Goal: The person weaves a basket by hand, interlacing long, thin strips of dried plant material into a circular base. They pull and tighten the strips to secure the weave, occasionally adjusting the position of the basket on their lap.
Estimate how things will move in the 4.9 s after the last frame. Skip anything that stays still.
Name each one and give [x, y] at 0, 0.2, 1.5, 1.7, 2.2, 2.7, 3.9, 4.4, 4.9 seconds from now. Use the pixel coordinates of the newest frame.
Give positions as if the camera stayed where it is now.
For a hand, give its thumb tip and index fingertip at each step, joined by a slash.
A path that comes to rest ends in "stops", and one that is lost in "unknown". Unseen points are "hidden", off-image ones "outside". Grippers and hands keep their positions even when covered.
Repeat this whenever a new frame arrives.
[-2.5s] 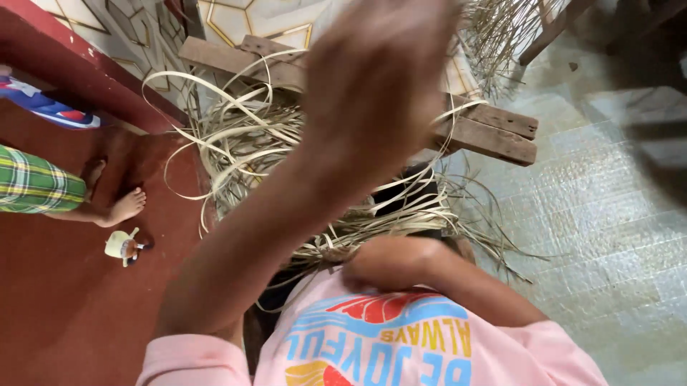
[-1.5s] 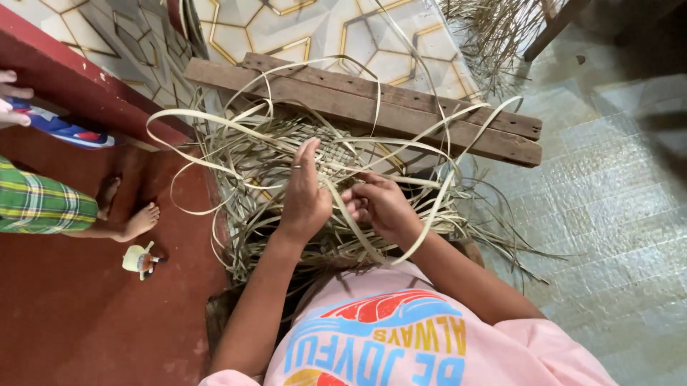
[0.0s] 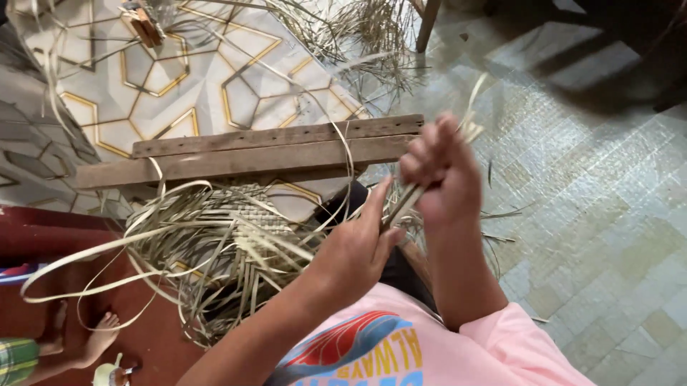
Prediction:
partly woven basket with long loose strips: [255, 236] [254, 228] [223, 253] [210, 255] [197, 256] [203, 264] [219, 243] [223, 237] [204, 249]
left hand: [398, 233]/[388, 192] [376, 284]/[382, 287] [289, 246]/[264, 217] [293, 252]/[271, 223] [177, 299]/[190, 295] [201, 267]/[198, 259] [122, 241]/[139, 239] [108, 228]/[105, 227] outside
right hand: [454, 121]/[452, 136] [507, 97]/[509, 99] [279, 186]/[258, 177] [266, 179]/[250, 178] [218, 212]/[206, 209] [210, 232]/[218, 225] unknown

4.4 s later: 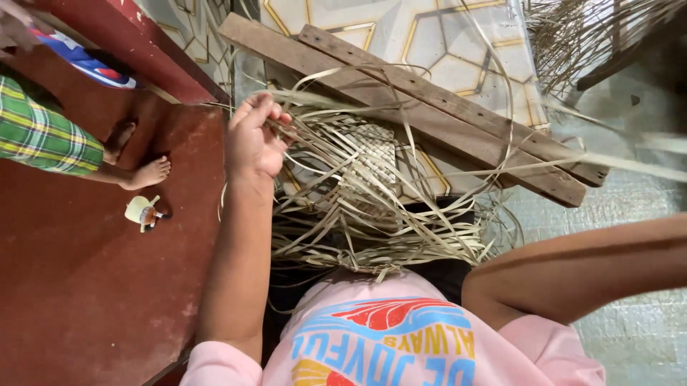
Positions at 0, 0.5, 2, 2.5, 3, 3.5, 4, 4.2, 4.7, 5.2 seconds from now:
partly woven basket with long loose strips: [360, 172] [359, 179] [355, 172] [352, 172] [352, 174] [335, 184] [331, 176] [331, 179] [326, 171] [347, 176]
left hand: [268, 98]/[265, 96] outside [140, 58]/[119, 36] [41, 84]/[38, 93] [79, 260]/[53, 257] [292, 186]/[300, 176] [307, 175]/[305, 169] [294, 154]/[295, 147] [196, 82]/[208, 80] [327, 175]/[325, 180]

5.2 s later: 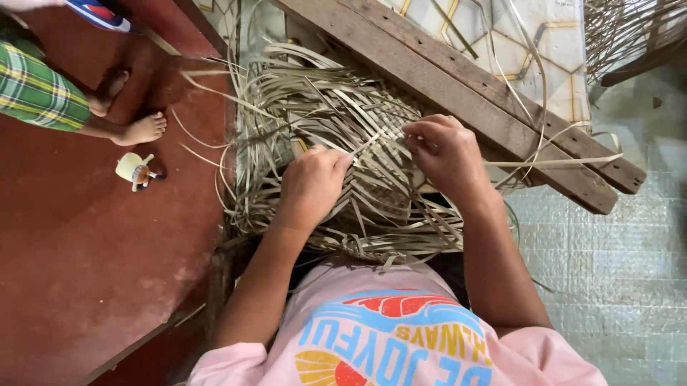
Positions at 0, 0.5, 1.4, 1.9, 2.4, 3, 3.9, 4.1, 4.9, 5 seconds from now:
partly woven basket with long loose strips: [370, 163] [366, 166] [374, 162] [379, 166] [361, 171] [358, 173] [370, 160] stops
left hand: [348, 159]/[343, 163] [350, 162]/[352, 163] [376, 142]/[369, 154] [351, 147]/[350, 152] [292, 174]/[297, 168] [356, 164]/[338, 185] [349, 172]/[350, 176] [347, 172]/[347, 178] stops
right hand: [410, 141]/[405, 130] [386, 140]/[387, 133] [386, 141]/[383, 134] [384, 142]/[387, 135] [378, 146]/[377, 139] [366, 155]/[368, 148] [399, 143]/[393, 135] [412, 147]/[410, 140] [392, 128]/[388, 117] [387, 125]/[383, 115]

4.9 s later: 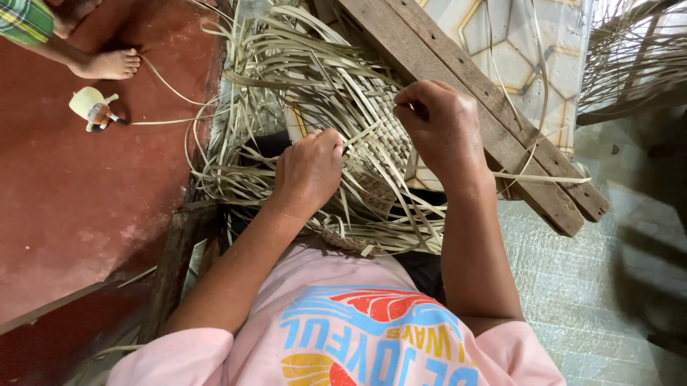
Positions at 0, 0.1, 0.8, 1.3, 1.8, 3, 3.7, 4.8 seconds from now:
partly woven basket with long loose strips: [374, 145] [372, 143] [375, 142] [383, 140] [384, 133] [372, 128] [362, 125] [366, 126]
left hand: [337, 150]/[335, 155] [338, 151]/[336, 153] [346, 152]/[349, 152] [349, 151]/[352, 149] [346, 148]/[351, 147] [310, 177]/[320, 149] [306, 185]/[326, 162] [311, 183]/[318, 204]
right hand: [398, 114]/[397, 102] [394, 109]/[393, 97] [422, 141]/[420, 134] [421, 150]/[422, 133] [400, 175]/[392, 166] [397, 157]/[395, 139] [334, 183]/[326, 183] [344, 186]/[332, 183]

